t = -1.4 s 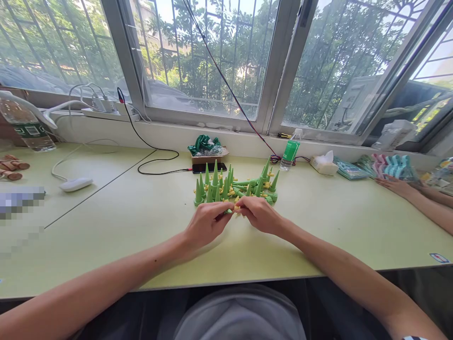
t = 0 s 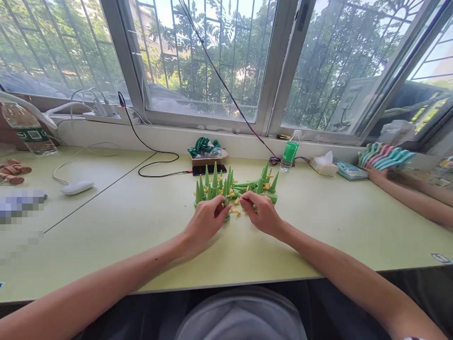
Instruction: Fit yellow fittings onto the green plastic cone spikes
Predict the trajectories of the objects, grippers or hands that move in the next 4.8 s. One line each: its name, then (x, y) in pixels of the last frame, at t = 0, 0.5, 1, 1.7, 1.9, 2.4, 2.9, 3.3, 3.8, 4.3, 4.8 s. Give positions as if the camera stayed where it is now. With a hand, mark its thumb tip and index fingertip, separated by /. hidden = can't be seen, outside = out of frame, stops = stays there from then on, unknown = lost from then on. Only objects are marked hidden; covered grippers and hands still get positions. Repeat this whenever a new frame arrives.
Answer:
green plastic cone spike: (226, 207) (225, 210) (226, 194) (226, 194) (226, 194) (226, 194) (226, 194) (226, 194) hidden hidden hidden
green plastic cone spike: hidden hidden hidden (256, 205) (256, 205) (257, 205) (259, 198) (246, 201) (234, 208) (231, 216) (231, 216)
left hand: (230, 206)/(223, 214) (231, 206)/(227, 206) (232, 209)/(224, 217) (231, 216)/(234, 219) (230, 217)/(234, 218) (234, 218)/(234, 223) (235, 218)/(235, 224) (237, 216)/(237, 212) (234, 209)/(232, 213) (232, 211)/(222, 220) (232, 214)/(224, 222)
right hand: (242, 200)/(242, 207) (241, 201)/(243, 208) (252, 190)/(254, 200) (260, 196)/(268, 205) (266, 194)/(269, 201) (270, 206)/(261, 205) (266, 202)/(260, 198) (248, 209)/(248, 205) (240, 220)/(238, 206) (249, 214)/(250, 217) (248, 214)/(249, 219)

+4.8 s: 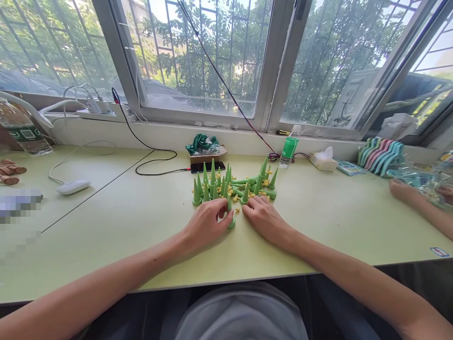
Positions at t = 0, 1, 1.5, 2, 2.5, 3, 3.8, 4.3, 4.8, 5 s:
small yellow fitting: hidden (263, 186) (249, 200) (245, 203) (242, 209) (238, 214) (236, 213) (236, 214) (239, 212) (239, 209)
left hand: (231, 211)/(222, 219) (231, 213)/(223, 219) (231, 204)/(221, 216) (234, 202)/(225, 212) (237, 204)/(224, 214) (236, 203)/(216, 214) (237, 204)/(218, 209) (234, 203)/(223, 210) (236, 215)/(238, 212) (234, 208)/(232, 208)
right hand: (247, 211)/(248, 216) (264, 185)/(264, 187) (252, 198)/(251, 200) (250, 201)/(248, 203) (249, 209)/(246, 209) (245, 216)/(241, 217) (242, 218)/(237, 222) (242, 216)/(238, 220) (243, 208)/(242, 215) (246, 206)/(244, 211)

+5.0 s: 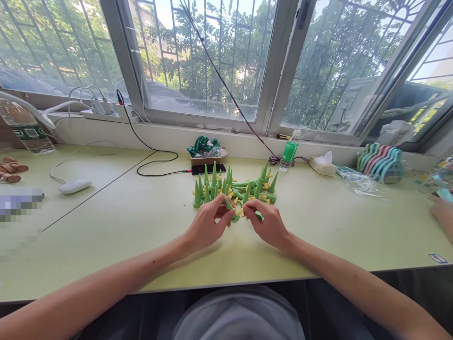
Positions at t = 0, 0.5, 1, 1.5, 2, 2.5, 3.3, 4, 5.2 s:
left hand: (235, 210)/(233, 211) (237, 206)/(227, 208) (235, 208)/(227, 211) (234, 204)/(223, 208) (236, 214)/(230, 218) (237, 217)/(231, 224) (236, 211)/(229, 216) (237, 217)/(231, 220) (240, 209)/(233, 208)
right hand: (246, 208)/(244, 214) (246, 210)/(243, 213) (245, 210)/(244, 217) (239, 219)/(239, 211) (240, 217)/(243, 224) (241, 218)/(249, 230) (241, 224)/(234, 219) (242, 223)/(242, 230) (241, 221)/(238, 217)

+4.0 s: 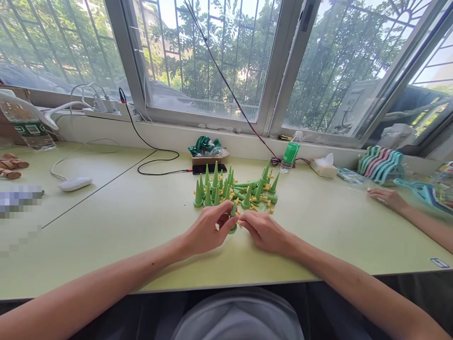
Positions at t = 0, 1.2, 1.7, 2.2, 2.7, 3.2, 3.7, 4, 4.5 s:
left hand: (237, 218)/(232, 221) (241, 210)/(234, 209) (242, 221)/(239, 218) (242, 218)/(237, 219) (241, 213)/(236, 213) (240, 221)/(234, 220) (238, 218)/(235, 217) (238, 210)/(232, 210) (238, 211)/(232, 212)
right hand: (242, 223)/(242, 231) (242, 221)/(238, 218) (244, 218)/(251, 230) (244, 215)/(242, 217) (244, 220)/(237, 215) (243, 222)/(241, 226) (244, 217)/(245, 226) (242, 222)/(238, 213) (243, 222)/(238, 218)

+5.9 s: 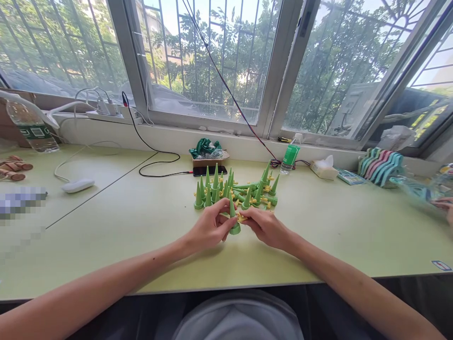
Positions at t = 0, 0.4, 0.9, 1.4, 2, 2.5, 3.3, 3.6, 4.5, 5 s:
left hand: (241, 218)/(234, 217) (237, 222)/(231, 221) (238, 221)/(237, 223) (238, 209)/(233, 212) (237, 223)/(232, 227) (237, 223)/(242, 224) (242, 216)/(234, 220) (243, 216)/(233, 220) (241, 218)/(236, 220) (239, 214)/(235, 217)
right hand: (244, 222)/(238, 220) (243, 223)/(242, 229) (243, 215)/(250, 230) (242, 221)/(242, 217) (244, 219)/(254, 230) (243, 214)/(250, 227) (243, 223)/(253, 233) (244, 221)/(256, 232) (244, 223)/(254, 233) (240, 220)/(245, 230)

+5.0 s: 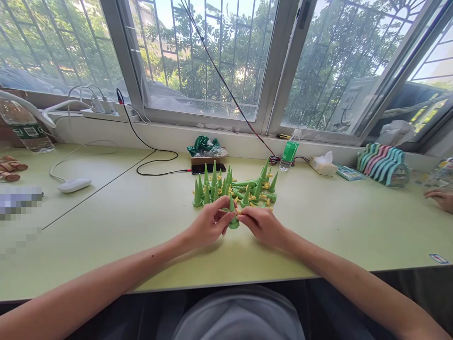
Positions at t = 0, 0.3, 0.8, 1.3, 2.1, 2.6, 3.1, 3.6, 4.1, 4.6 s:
green plastic cone spike: (233, 214) (231, 209) (227, 209) (225, 205) (227, 209) (225, 207) (228, 209) (228, 209) stops
small yellow fitting: (237, 214) (241, 211) (238, 209) (236, 209) (243, 207) (240, 207) (240, 210) stops
right hand: (239, 218)/(244, 227) (238, 223)/(241, 212) (239, 218)/(236, 210) (240, 213)/(234, 211) (247, 211)/(239, 207) (246, 212)/(239, 208) (243, 213)/(239, 208) (242, 214)/(237, 207) (240, 217)/(238, 210) (242, 213)/(236, 211)

